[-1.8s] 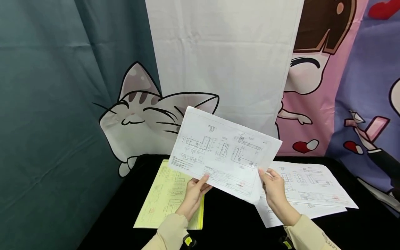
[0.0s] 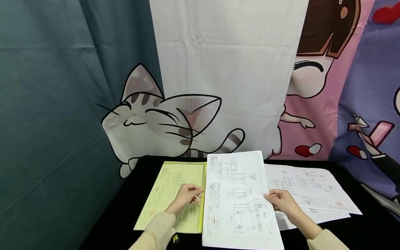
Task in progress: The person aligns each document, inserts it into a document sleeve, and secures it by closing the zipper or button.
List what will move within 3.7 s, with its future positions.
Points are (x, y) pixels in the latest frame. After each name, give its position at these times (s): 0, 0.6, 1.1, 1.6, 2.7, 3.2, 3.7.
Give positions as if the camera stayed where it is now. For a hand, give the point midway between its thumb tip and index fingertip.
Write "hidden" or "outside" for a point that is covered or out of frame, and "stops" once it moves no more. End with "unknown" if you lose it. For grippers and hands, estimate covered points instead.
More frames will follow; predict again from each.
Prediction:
yellow translucent zipper sleeve: (173, 196) (174, 195) (174, 195) (180, 198) (184, 203) stops
white technical drawing sheet: (239, 196) (243, 205) (241, 210) (237, 203) (238, 202) (237, 205) hidden
left hand: (203, 192) (201, 210) (200, 206) (203, 211) (207, 218) (207, 220) (212, 216)
right hand: (264, 200) (268, 207) (264, 211) (260, 205) (258, 198) (259, 215) unknown

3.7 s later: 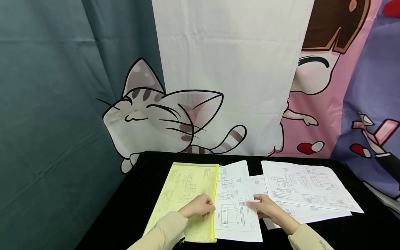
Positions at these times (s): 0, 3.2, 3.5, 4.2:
white technical drawing sheet: (308, 185) (287, 167) (260, 150) (236, 154)

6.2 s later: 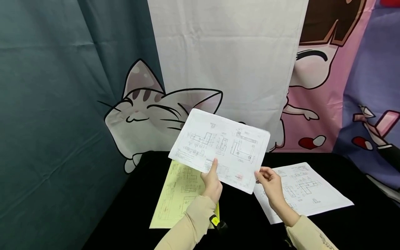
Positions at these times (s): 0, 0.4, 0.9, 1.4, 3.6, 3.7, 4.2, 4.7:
yellow translucent zipper sleeve: (186, 192) (186, 192) (186, 192) (186, 192) (189, 194) (189, 194) (189, 194) (194, 195)
white technical drawing sheet: (221, 149) (229, 166) (233, 182) (239, 181) (247, 198) (247, 198) (240, 192) (229, 196)
left hand: (212, 158) (215, 167) (216, 179) (213, 178) (212, 200) (212, 201) (210, 201) (217, 201)
right hand: (258, 171) (275, 163) (258, 180) (264, 184) (268, 199) (267, 198) (262, 195) (246, 197)

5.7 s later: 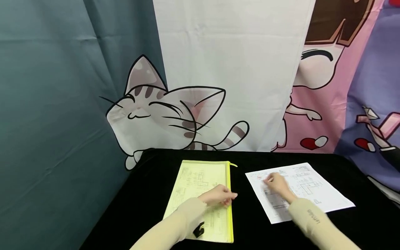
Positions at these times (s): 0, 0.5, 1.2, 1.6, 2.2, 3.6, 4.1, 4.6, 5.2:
white technical drawing sheet: (298, 191) (296, 192) (266, 150) (248, 144) (240, 131) (224, 177) (231, 187) (253, 155) (251, 150)
left hand: (235, 200) (250, 186) (226, 149) (208, 141) (200, 141) (205, 171) (215, 179) (212, 176) (225, 174)
right hand: (267, 184) (341, 196) (312, 156) (293, 151) (279, 157) (273, 171) (257, 179) (276, 160) (274, 162)

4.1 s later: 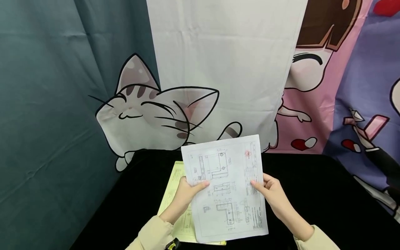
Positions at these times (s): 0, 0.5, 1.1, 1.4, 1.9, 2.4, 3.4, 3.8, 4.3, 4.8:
white technical drawing sheet: (225, 187) (246, 155) (245, 151) (244, 151) (222, 159) (215, 182) (233, 169) (228, 149) (227, 152) (216, 164)
left hand: (209, 180) (206, 176) (219, 174) (218, 174) (194, 173) (182, 183) (189, 182) (202, 163) (213, 165) (202, 177)
right hand: (250, 179) (269, 160) (267, 162) (266, 163) (279, 167) (274, 171) (266, 178) (252, 177) (251, 180) (256, 181)

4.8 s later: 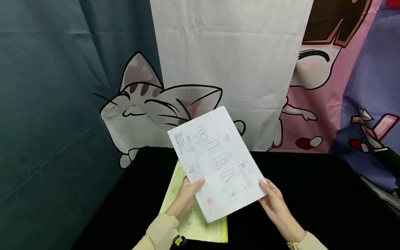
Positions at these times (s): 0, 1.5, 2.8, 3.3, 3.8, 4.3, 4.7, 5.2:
yellow translucent zipper sleeve: (194, 210) (194, 210) (194, 198) (197, 200) (198, 203) (198, 202) stops
white technical drawing sheet: (218, 162) (266, 186) hidden hidden (257, 197) (254, 195) (254, 196) (249, 198)
left hand: (205, 176) (224, 208) (221, 198) (222, 198) (221, 206) (222, 204) (223, 205) (226, 204)
right hand: (259, 180) (295, 200) unknown

